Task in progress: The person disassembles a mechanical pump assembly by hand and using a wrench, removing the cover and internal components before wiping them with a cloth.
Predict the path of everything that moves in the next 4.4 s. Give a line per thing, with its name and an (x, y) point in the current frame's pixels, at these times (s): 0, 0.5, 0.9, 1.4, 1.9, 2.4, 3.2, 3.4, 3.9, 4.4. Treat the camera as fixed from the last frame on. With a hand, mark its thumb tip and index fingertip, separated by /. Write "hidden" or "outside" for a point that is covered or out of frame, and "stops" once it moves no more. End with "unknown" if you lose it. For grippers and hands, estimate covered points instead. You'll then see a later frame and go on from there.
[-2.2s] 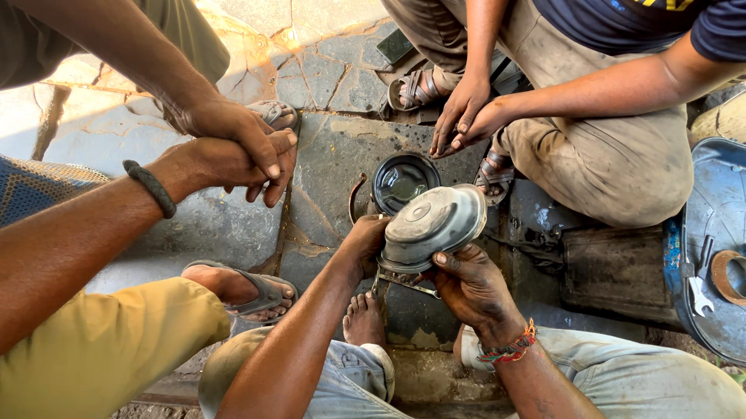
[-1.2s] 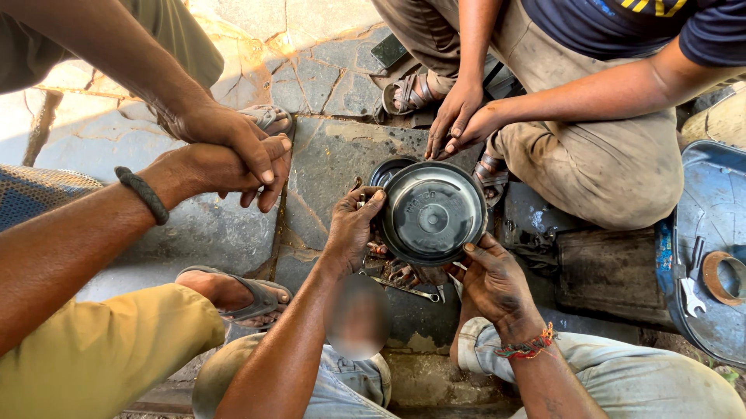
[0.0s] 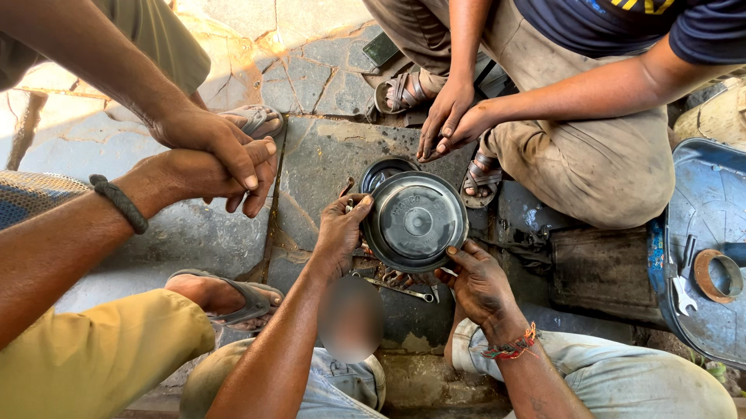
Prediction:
grey rubber diaphragm dish: (416, 221) (412, 216) (409, 177) (407, 168) (392, 189) (404, 186) (401, 208) (400, 212) (404, 216) (397, 209)
silver open-end wrench: hidden (347, 207) (336, 183) (346, 194) (342, 189) (337, 183) (351, 185) (351, 185) (361, 189) hidden
left hand: (370, 198)/(373, 200) (368, 199)/(371, 194) (362, 174)/(356, 147) (363, 169)/(354, 149) (336, 159)/(347, 175) (362, 179)/(358, 167) (372, 177)/(376, 166) (373, 179)/(377, 168) (382, 178)/(387, 170) (376, 187)/(365, 172)
right hand: (453, 247)/(446, 241) (448, 244)/(442, 238) (441, 217)/(436, 212) (439, 208)/(433, 204) (440, 206)/(436, 201) (452, 203)/(448, 166) (437, 208)/(427, 207) (434, 211)/(425, 211) (432, 216)/(421, 212) (430, 206)/(424, 206)

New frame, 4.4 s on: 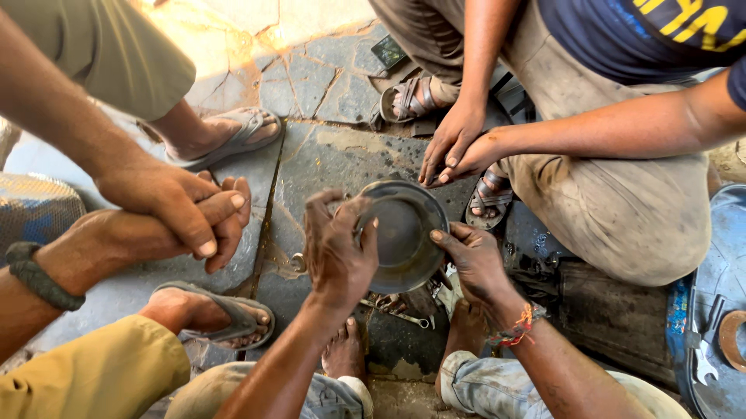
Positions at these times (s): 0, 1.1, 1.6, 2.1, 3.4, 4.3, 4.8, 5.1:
grey rubber diaphragm dish: (399, 236) (400, 234) (394, 241) (398, 242) (391, 245) (408, 249) (401, 272) (394, 270)
left hand: (374, 220)/(362, 203) (402, 242)/(406, 241) (380, 232)/(393, 244) (377, 236)/(389, 245) (395, 240)/(402, 250) (380, 236)/(353, 215) (383, 237)/(372, 249) (377, 228)/(365, 241)
right hand: (435, 235)/(429, 234) (416, 256)/(416, 237) (416, 258)/(409, 240) (419, 260)/(418, 241) (411, 261)/(419, 234) (440, 243)/(441, 238) (424, 256)/(420, 254) (428, 258)/(419, 254)

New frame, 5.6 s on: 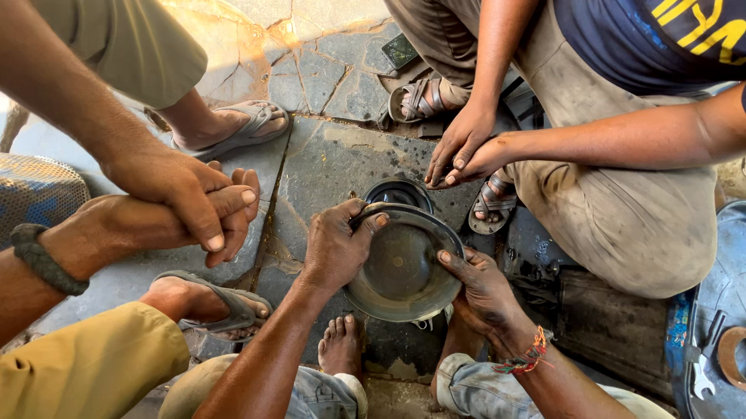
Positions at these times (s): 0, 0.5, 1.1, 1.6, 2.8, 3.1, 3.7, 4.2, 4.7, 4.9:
grey rubber diaphragm dish: (401, 262) (385, 275) (378, 265) (383, 264) (414, 262) (401, 267) (433, 224) (382, 320) (308, 285) (295, 262)
left hand: (381, 218)/(374, 223) (385, 216)/(379, 223) (385, 214)/(377, 226) (384, 213)/(381, 222) (397, 230)/(387, 234) (399, 234)/(390, 234) (348, 192)/(342, 196) (315, 211)/(307, 260) (270, 196)/(227, 254) (269, 199)/(224, 251)
right hand: (445, 254)/(434, 245) (456, 257)/(425, 254) (459, 249)/(435, 245) (458, 249)/(435, 245) (434, 246)/(446, 246) (426, 254)/(422, 246) (461, 247)/(463, 220) (436, 270)/(427, 249) (371, 251)/(376, 242) (343, 244)/(350, 235)

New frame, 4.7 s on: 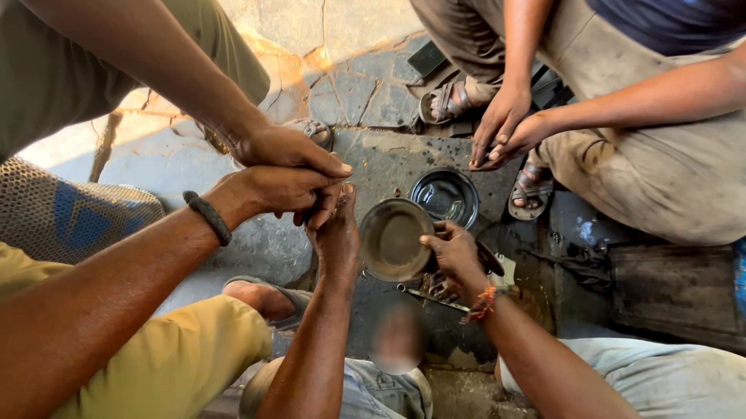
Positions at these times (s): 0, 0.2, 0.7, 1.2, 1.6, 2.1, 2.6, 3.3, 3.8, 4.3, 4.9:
grey rubber diaphragm dish: (396, 240) (374, 237) (479, 93) stops
silver open-end wrench: hidden hidden (360, 235) (375, 238) (425, 249) outside outside hidden hidden hidden hidden
white cloth rag: (504, 274) (504, 274) (504, 274) (504, 274) (504, 274) (504, 274) (504, 274) (504, 274) (504, 274) (504, 299) (544, 289)
left hand: (349, 173)/(314, 228) (349, 175)/(312, 225) (348, 178)/(313, 224) (362, 177)/(371, 184) (398, 185)/(431, 197) (391, 193)/(399, 198) (423, 225)/(413, 223) (435, 215)/(427, 211) (437, 209)/(439, 197) (445, 206)/(447, 198) (463, 247)/(467, 239)
right hand: (422, 236)/(425, 229) (392, 236)/(397, 228) (399, 266)/(399, 261) (463, 259)/(460, 258) (431, 274)/(420, 276) outside outside outside (504, 286)/(508, 275) (502, 300)/(502, 298) (559, 288)/(553, 280)

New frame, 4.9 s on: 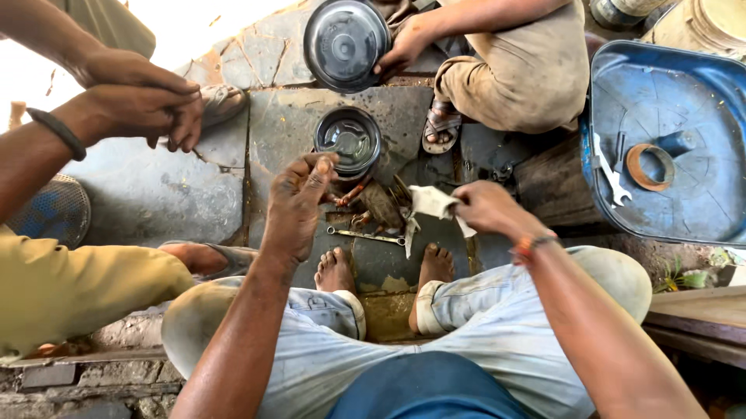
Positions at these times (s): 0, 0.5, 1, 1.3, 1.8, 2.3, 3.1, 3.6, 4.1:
white cloth rag: (434, 209) (412, 250) (413, 245) (433, 208) (401, 188) (332, 206) (381, 237) (360, 226) (392, 274)
left hand: (324, 168)/(334, 164) (323, 167)/(336, 169) (321, 158)/(336, 165) (314, 158)/(327, 168) (359, 188)/(341, 167) (301, 188)/(308, 183) (399, 265)/(412, 261) (344, 265)/(345, 231) (389, 279)/(381, 272)
right hand: (458, 211)/(456, 207) (424, 242)/(425, 245) (412, 239)/(412, 234) (447, 198)/(443, 196) (424, 191)/(415, 185) (445, 177)/(380, 195) (402, 230)/(349, 235) (371, 318)/(357, 241) (385, 293)/(370, 227)

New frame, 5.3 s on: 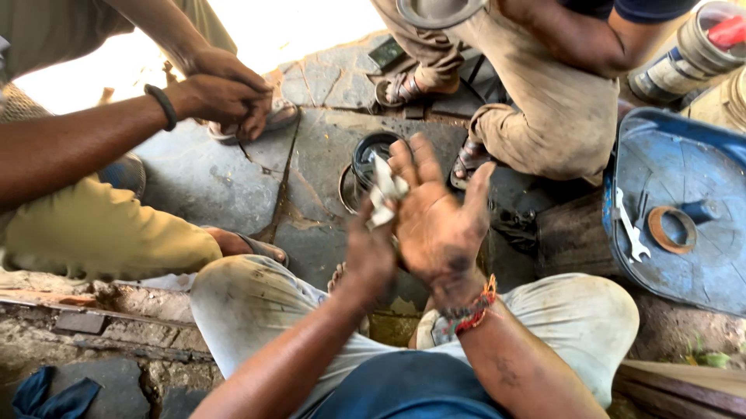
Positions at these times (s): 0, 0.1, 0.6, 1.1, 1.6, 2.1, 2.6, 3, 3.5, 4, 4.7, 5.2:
glossy black diaphragm bowl: (375, 158) (375, 158) (375, 158) (375, 158) (375, 158) (375, 158) (375, 158) (375, 158) (375, 158) (398, 162) (480, 228) (483, 207)
white cloth rag: (385, 189) (404, 227) (413, 202) (431, 268) (420, 187) (376, 172) (344, 153) (359, 177) (397, 229) (329, 198) (365, 196) (362, 190)
rusty bracket with push rod and disc: (403, 219) (403, 219) (403, 219) (403, 219) (403, 219) (403, 219) (404, 222) (420, 245) (411, 233) (323, 173) (379, 176) (379, 165)
left hand: (392, 208)/(392, 194) (418, 239)/(405, 203) (404, 207)/(423, 180) (422, 260)/(443, 241) (427, 228)/(428, 200) (375, 169)/(366, 173) (340, 146)/(340, 132) (367, 168)/(362, 169) (414, 232)/(402, 232) (328, 154)/(319, 182) (367, 158)/(365, 177) (367, 152)/(362, 166)
right hand: (498, 173)/(410, 139) (498, 158)/(436, 129) (411, 208)/(388, 195) (414, 225)/(391, 214) (429, 179)/(413, 174) (460, 169)/(439, 173) (410, 223)/(416, 221) (429, 232)/(431, 237) (426, 227)/(419, 225) (417, 175)/(424, 185) (482, 242)/(481, 249) (510, 205)/(497, 205)

